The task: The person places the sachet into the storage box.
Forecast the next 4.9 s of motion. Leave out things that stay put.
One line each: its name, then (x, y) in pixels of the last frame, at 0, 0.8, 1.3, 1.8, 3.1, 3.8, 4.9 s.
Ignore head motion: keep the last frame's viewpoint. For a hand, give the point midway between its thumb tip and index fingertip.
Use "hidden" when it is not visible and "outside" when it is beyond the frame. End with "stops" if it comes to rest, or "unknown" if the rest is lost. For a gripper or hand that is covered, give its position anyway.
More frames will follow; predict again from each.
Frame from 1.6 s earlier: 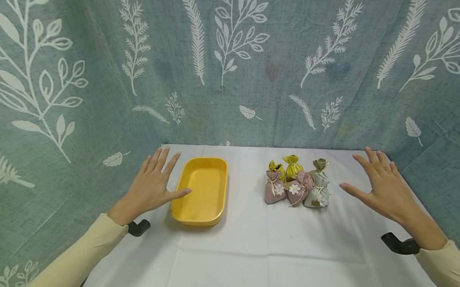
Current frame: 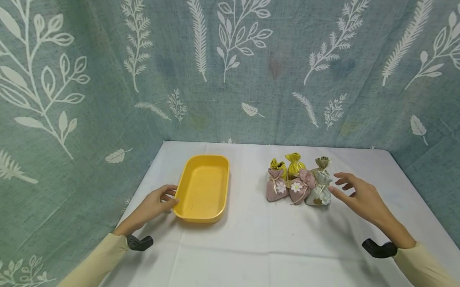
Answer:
pale gray-green sachet: (319, 191) (319, 191) (318, 193) (319, 194) (299, 191) (270, 187) (211, 194)
right hand: (322, 182) (315, 184) (311, 188) (314, 191) (292, 184) (265, 184) (205, 189)

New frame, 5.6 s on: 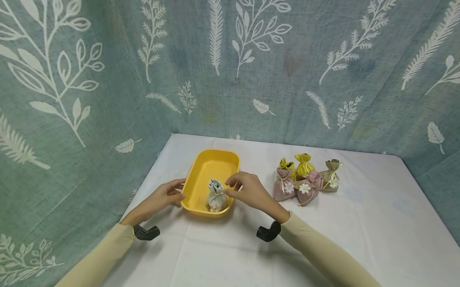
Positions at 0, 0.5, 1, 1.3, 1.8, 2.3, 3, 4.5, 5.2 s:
right hand: (217, 188) (243, 178) (273, 177) (295, 178) (315, 177) (313, 182) (305, 182) (310, 175) (297, 171)

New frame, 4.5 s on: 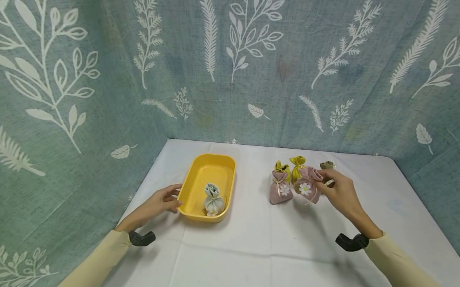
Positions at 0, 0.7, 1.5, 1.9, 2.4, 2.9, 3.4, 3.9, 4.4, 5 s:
pink sachet with white daisy: (308, 186) (295, 181) (265, 179) (252, 178) (237, 176) (228, 174) (218, 177) (221, 169) (216, 181) (220, 185)
right hand: (305, 177) (292, 172) (261, 170) (247, 168) (232, 167) (221, 165) (211, 168) (216, 160) (209, 175) (219, 178)

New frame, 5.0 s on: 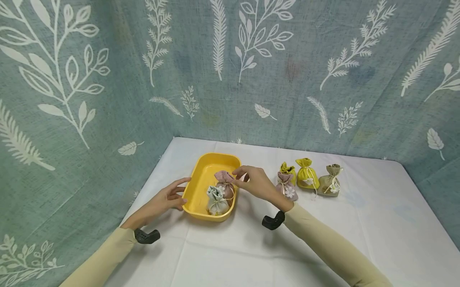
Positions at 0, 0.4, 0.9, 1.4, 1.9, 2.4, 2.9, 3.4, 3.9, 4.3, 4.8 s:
mauve sachet with pale flower: (286, 189) (286, 189) (286, 189) (286, 189) (286, 189) (286, 193) (287, 193) (286, 193) (281, 188) (278, 184) (266, 177)
right hand: (224, 178) (245, 172) (263, 172) (280, 175) (281, 182) (281, 184) (276, 186) (276, 188) (272, 184) (268, 178) (257, 171)

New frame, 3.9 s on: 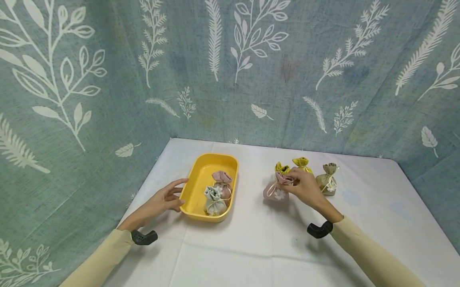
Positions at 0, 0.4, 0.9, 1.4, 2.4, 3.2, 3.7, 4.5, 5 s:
mauve sachet with pale flower: (277, 188) (274, 184) (263, 176) (250, 167) (227, 159) (225, 168) stops
right hand: (270, 184) (265, 178) (254, 171) (242, 162) (219, 154) (217, 171) (226, 165) (259, 163) (282, 163)

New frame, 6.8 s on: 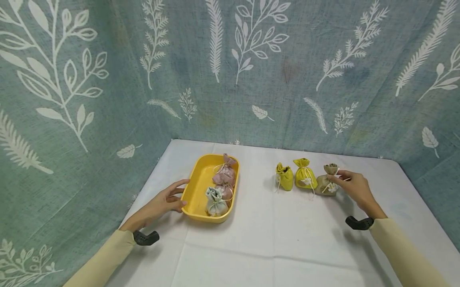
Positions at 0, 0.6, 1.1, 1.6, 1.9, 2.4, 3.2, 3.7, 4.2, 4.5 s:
khaki sachet: (328, 183) (326, 182) (328, 182) (332, 180) (332, 180) (326, 179) (307, 177) (292, 178) (270, 174) (260, 172)
right hand: (323, 174) (319, 177) (322, 177) (326, 176) (328, 175) (321, 171) (304, 170) (291, 169) (271, 168) (257, 166)

